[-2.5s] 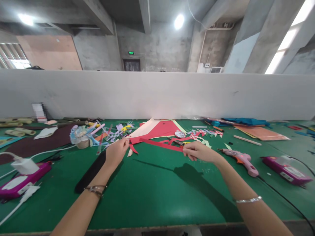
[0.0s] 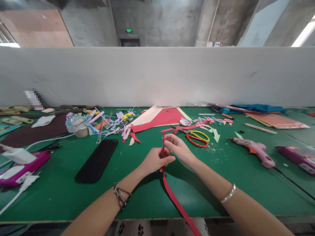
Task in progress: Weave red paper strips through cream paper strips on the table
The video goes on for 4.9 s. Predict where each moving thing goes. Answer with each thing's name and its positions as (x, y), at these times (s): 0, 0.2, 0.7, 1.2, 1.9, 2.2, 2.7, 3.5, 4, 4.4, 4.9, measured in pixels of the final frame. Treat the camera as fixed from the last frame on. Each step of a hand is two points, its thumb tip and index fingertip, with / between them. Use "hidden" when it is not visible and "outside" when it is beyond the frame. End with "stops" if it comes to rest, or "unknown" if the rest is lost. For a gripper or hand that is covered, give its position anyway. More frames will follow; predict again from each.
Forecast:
red paper strip: (168, 189) (170, 188) (168, 185) (166, 186) (157, 187) (159, 187) (170, 187) (167, 188) (166, 188) (166, 186) (164, 185)
left hand: (177, 158)/(167, 160) (177, 158)/(168, 161) (174, 151)/(169, 163) (163, 143)/(163, 149) (163, 143)/(159, 153) (159, 141)/(156, 151) (164, 143)/(162, 152) (162, 144)/(160, 152) (165, 143)/(162, 153) (161, 142)/(159, 154) (162, 141)/(159, 151)
right hand: (162, 142)/(164, 140) (164, 140)/(164, 143) (166, 139)/(168, 146) (164, 148)/(171, 153) (161, 143)/(167, 153) (159, 145)/(165, 154) (161, 141)/(166, 151) (161, 142)/(166, 151) (163, 140)/(168, 148) (158, 142)/(165, 154) (161, 140)/(167, 150)

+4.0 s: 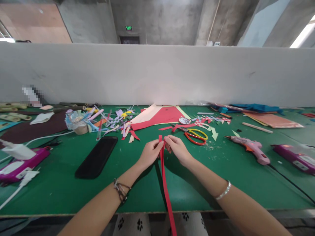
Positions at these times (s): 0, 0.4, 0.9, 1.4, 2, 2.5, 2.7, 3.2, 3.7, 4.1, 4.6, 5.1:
red paper strip: (165, 184) (165, 181) (163, 180) (164, 177) (165, 174) (165, 171) (165, 168) (164, 167) (158, 164) (158, 161) (164, 159) (161, 154)
left hand: (164, 140)/(162, 150) (160, 139)/(158, 150) (161, 138)/(159, 148) (162, 139)/(162, 151) (163, 141)/(162, 151) (158, 137)/(153, 149) (162, 139)/(158, 150) (161, 139)/(157, 150) (162, 141)/(161, 152) (160, 137)/(155, 149) (163, 141)/(162, 152) (157, 137)/(154, 148)
right hand: (163, 137)/(167, 145) (158, 139)/(165, 150) (161, 137)/(167, 147) (159, 139)/(164, 149) (160, 138)/(166, 147) (158, 142)/(165, 151) (161, 139)/(167, 149) (159, 141)/(165, 149) (163, 135)/(167, 147) (157, 143)/(165, 154) (159, 139)/(166, 150) (160, 142)/(167, 152)

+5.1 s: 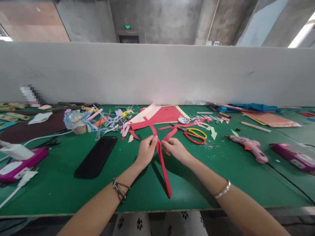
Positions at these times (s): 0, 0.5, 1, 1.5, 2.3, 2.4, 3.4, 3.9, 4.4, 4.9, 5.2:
red paper strip: (160, 153) (160, 152) (161, 147) (162, 144) (163, 138) (163, 137) (166, 133) (166, 132) (170, 131) (169, 130) (168, 129)
red paper strip: (152, 127) (155, 130) (154, 130) (156, 132) (155, 131) (153, 130) (150, 130) (151, 131) (149, 133) stops
left hand: (157, 136)/(154, 147) (160, 139)/(157, 151) (159, 137)/(156, 148) (161, 139)/(156, 149) (160, 138)/(155, 149) (159, 138)/(155, 148) (160, 140)/(155, 150) (161, 140)/(157, 151) stops

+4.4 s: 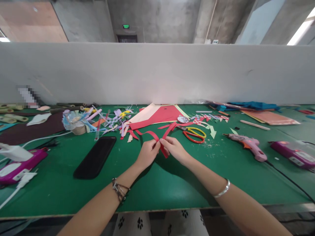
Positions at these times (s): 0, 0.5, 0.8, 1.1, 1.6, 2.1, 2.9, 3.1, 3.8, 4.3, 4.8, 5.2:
red paper strip: (169, 130) (168, 129) (167, 128) (167, 128) (168, 128) (168, 128) (171, 126) (171, 126) (160, 142) (149, 129) (143, 151) (152, 155)
red paper strip: (148, 132) (146, 135) (147, 133) (147, 132) (149, 130) (148, 128) (154, 139) (154, 135) (157, 136) (159, 154) stops
left hand: (161, 141)/(157, 152) (161, 140)/(157, 150) (160, 141)/(156, 151) (159, 139)/(156, 150) (160, 141)/(156, 151) (159, 139)/(155, 148) (170, 160)/(165, 167) (164, 146)/(161, 154) (153, 135)/(159, 133) (141, 128)/(147, 125) (146, 132)/(150, 134) (160, 142)/(159, 153)
right hand: (160, 138)/(165, 147) (161, 137)/(166, 146) (160, 138)/(165, 146) (159, 139)/(165, 148) (159, 138)/(165, 146) (161, 137)/(166, 146) (171, 128)/(172, 132) (170, 128)/(169, 133) (172, 148)/(171, 156) (172, 130)/(174, 138) (159, 143)/(160, 148) (158, 143)/(158, 145)

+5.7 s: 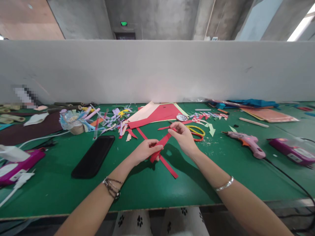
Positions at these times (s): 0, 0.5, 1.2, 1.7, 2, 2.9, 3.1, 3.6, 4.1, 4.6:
red paper strip: (161, 144) (161, 140) (163, 143) (158, 138) (159, 141) (159, 140) (158, 140) (159, 140) (159, 140) (158, 136)
left hand: (165, 146)/(159, 151) (164, 146)/(163, 151) (159, 146)/(158, 151) (156, 139)/(152, 146) (159, 142)/(158, 144) (157, 141)/(158, 143) (157, 141)/(157, 141) (156, 140)/(157, 143) (157, 140)/(157, 143) (152, 135)/(151, 139)
right hand: (168, 130)/(171, 129) (162, 133)/(162, 132) (162, 143)/(157, 138) (165, 137)/(165, 141) (161, 141)/(160, 145) (160, 141)/(162, 144) (160, 140)/(162, 144) (160, 139)/(161, 145) (160, 140)/(161, 145) (165, 138)/(167, 143)

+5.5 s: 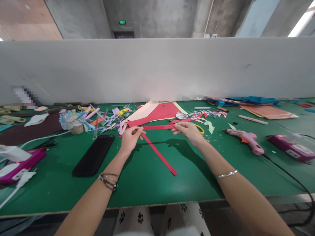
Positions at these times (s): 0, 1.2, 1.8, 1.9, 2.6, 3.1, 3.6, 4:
red paper strip: (157, 128) (160, 140) (161, 139) (160, 139) (142, 161) (124, 158) (120, 171) (120, 171)
left hand: (143, 128)/(144, 132) (161, 141)/(159, 149) (156, 146)/(148, 155) (153, 149)/(145, 161) (149, 150)/(150, 162) (128, 148)/(124, 157) (157, 142)/(154, 127) (166, 135)/(167, 141)
right hand: (173, 126)/(174, 128) (161, 135)/(165, 144) (170, 127)/(175, 139) (170, 128)/(175, 139) (150, 135)/(161, 146) (154, 153)/(143, 142) (157, 137)/(153, 133) (164, 131)/(163, 127)

